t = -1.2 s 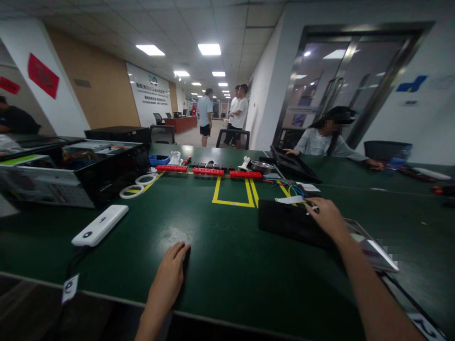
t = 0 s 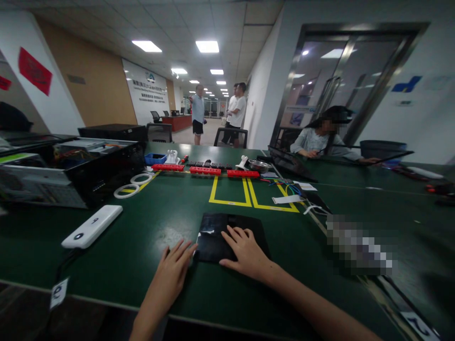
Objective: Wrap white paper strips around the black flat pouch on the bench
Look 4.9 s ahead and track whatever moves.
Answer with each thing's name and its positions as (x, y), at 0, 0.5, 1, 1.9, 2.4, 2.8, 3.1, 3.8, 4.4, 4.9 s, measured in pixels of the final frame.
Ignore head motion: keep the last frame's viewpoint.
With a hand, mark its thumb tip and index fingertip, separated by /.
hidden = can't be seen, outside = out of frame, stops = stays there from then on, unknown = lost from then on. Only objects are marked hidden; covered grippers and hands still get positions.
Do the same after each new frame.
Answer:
white flat ribbon strip: (304, 202) (304, 202) (304, 202) (297, 191) (226, 236) (213, 240) (212, 238) (212, 241) stops
left hand: (185, 259)/(197, 245) (197, 267)/(206, 250) (195, 264)/(205, 252) (198, 259)/(203, 255) (182, 245)/(188, 237) (205, 267)/(211, 252) (205, 269)/(213, 250) (211, 275)/(211, 246) (218, 271)/(213, 244) (216, 270)/(212, 243)
right hand: (219, 262)/(221, 233) (244, 218)/(242, 211) (318, 209)/(313, 209) (315, 200)/(309, 197) (241, 233)/(233, 234) (225, 246)/(217, 238) (224, 244)/(215, 237) (220, 252)/(210, 246) (228, 276)/(211, 246) (229, 280)/(212, 254)

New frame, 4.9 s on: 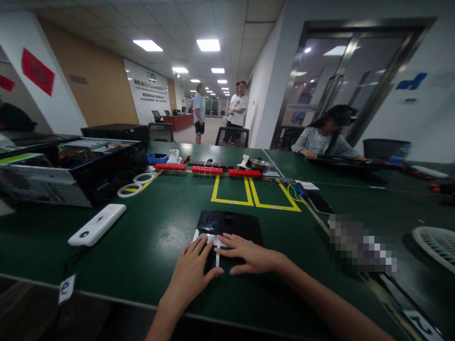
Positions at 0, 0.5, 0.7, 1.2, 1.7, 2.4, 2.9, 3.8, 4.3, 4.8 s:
black flat pouch: (229, 237) (229, 237) (230, 236) (243, 231) (274, 218) (282, 219) (282, 219) (282, 219) (278, 219) (239, 237)
white flat ribbon strip: (215, 241) (215, 241) (215, 240) (233, 235) (266, 222) (271, 221) (270, 218) (305, 195) (311, 197) (311, 197)
left hand: (219, 268)/(215, 242) (181, 249)/(187, 239) (176, 254)/(184, 245) (178, 255)/(185, 245) (179, 255)/(184, 245) stops
right hand: (233, 278)/(215, 252) (232, 240)/(223, 224) (226, 264)/(221, 229) (249, 255)/(239, 220) (282, 237)/(271, 210) (303, 232)/(289, 222) (298, 222)/(289, 221) (301, 202)/(298, 197) (276, 235)/(271, 211) (231, 260)/(232, 227)

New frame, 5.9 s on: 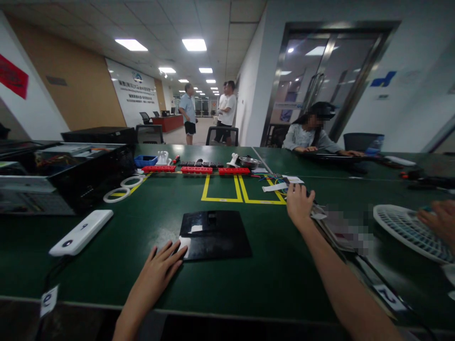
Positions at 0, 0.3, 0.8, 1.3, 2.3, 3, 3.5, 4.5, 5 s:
black flat pouch: (213, 235) (213, 235) (213, 235) (213, 235) (213, 235) (213, 235) (213, 235) (216, 231) (255, 214)
white flat ribbon strip: (286, 188) (289, 189) (288, 187) (259, 182) (203, 235) (204, 236) (202, 236) (203, 235) (249, 218)
left hand: (179, 261)/(187, 246) (178, 261)/(187, 246) (184, 254)/(188, 243) (175, 243)/(183, 236) (208, 260)/(207, 237) (207, 261)/(209, 241) (174, 248)/(180, 235) (168, 254)/(174, 243) (168, 254)/(174, 243)
right hand: (292, 192)/(290, 183) (298, 197)/(297, 195) (304, 197)/(303, 197) (277, 190)/(270, 184) (218, 243)/(210, 238) (224, 259)/(210, 241) (220, 242)/(207, 233) (215, 256)/(203, 240) (265, 230)/(252, 207)

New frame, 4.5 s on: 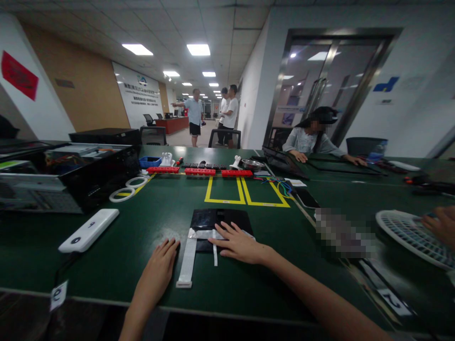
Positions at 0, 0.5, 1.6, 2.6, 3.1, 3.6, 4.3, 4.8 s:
black flat pouch: (221, 231) (259, 215) (275, 217) (272, 216) (247, 225) (219, 237) (217, 230) (217, 230)
white flat ribbon strip: (210, 234) (254, 219) (273, 191) (279, 195) stops
left hand: (174, 252)/(180, 242) (175, 252)/(180, 243) (176, 253)/(181, 243) (176, 253)/(181, 243) (176, 252)/(181, 242) (190, 262)/(194, 242) (190, 264)/(195, 245) (190, 260)/(195, 242)
right hand: (220, 255)/(208, 240) (269, 231)/(256, 209) (298, 197)/(294, 198) (271, 230)/(265, 210) (247, 242)/(241, 218) (211, 263)/(212, 233) (274, 205)/(272, 194) (292, 207)/(287, 207)

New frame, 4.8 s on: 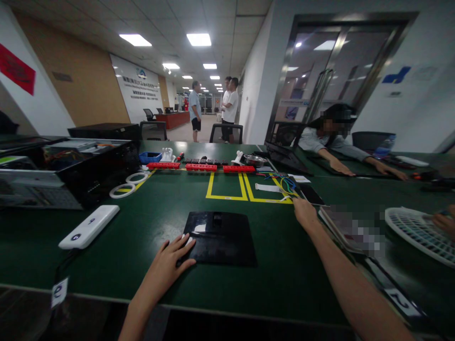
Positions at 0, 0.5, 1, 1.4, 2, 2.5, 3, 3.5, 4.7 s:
black flat pouch: (218, 238) (218, 238) (218, 238) (218, 238) (218, 238) (218, 238) (218, 238) (223, 231) (276, 208)
white flat ribbon strip: (284, 192) (259, 189) (211, 235) (210, 235) (207, 236) (208, 235) (208, 236) (210, 235) (269, 210)
left hand: (192, 258)/(196, 240) (196, 249)/(198, 232) (193, 246)/(197, 232) (215, 263)/(216, 238) (212, 263)/(213, 241) (211, 262)/(214, 241) (183, 244)/(186, 227) (169, 249)/(175, 236) (169, 249)/(175, 237)
right hand: (297, 204)/(292, 203) (270, 196)/(265, 190) (227, 242)/(218, 239) (223, 244)/(215, 238) (222, 250)/(213, 242) (224, 265)/(214, 242) (221, 246)/(213, 231) (222, 253)/(217, 226) (292, 215)/(282, 209)

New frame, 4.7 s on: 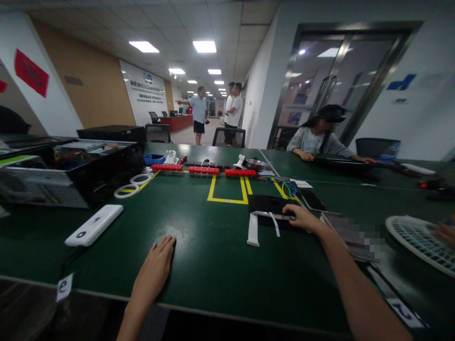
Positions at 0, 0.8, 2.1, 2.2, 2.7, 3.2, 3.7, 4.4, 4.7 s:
black flat pouch: (275, 212) (275, 212) (226, 235) (224, 237) (220, 240) stops
white flat ribbon strip: (269, 214) (283, 191) (284, 191) (284, 191) (284, 191) (286, 192) (279, 187) (211, 237) (209, 243)
left hand: (170, 249)/(177, 238) (171, 249)/(176, 238) (179, 251)/(182, 238) (184, 257)/(189, 239) (188, 262)/(198, 248) (187, 260)/(197, 247) (186, 260)/(197, 246) (183, 253)/(189, 239) (211, 265)/(213, 243)
right hand: (292, 220)/(282, 213) (293, 205)/(287, 202) (225, 261)/(224, 226) (219, 262)/(221, 227) (235, 228)/(232, 209) (295, 209)/(290, 200) (301, 204)/(292, 196) (237, 239)/(221, 237) (230, 248)/(217, 243)

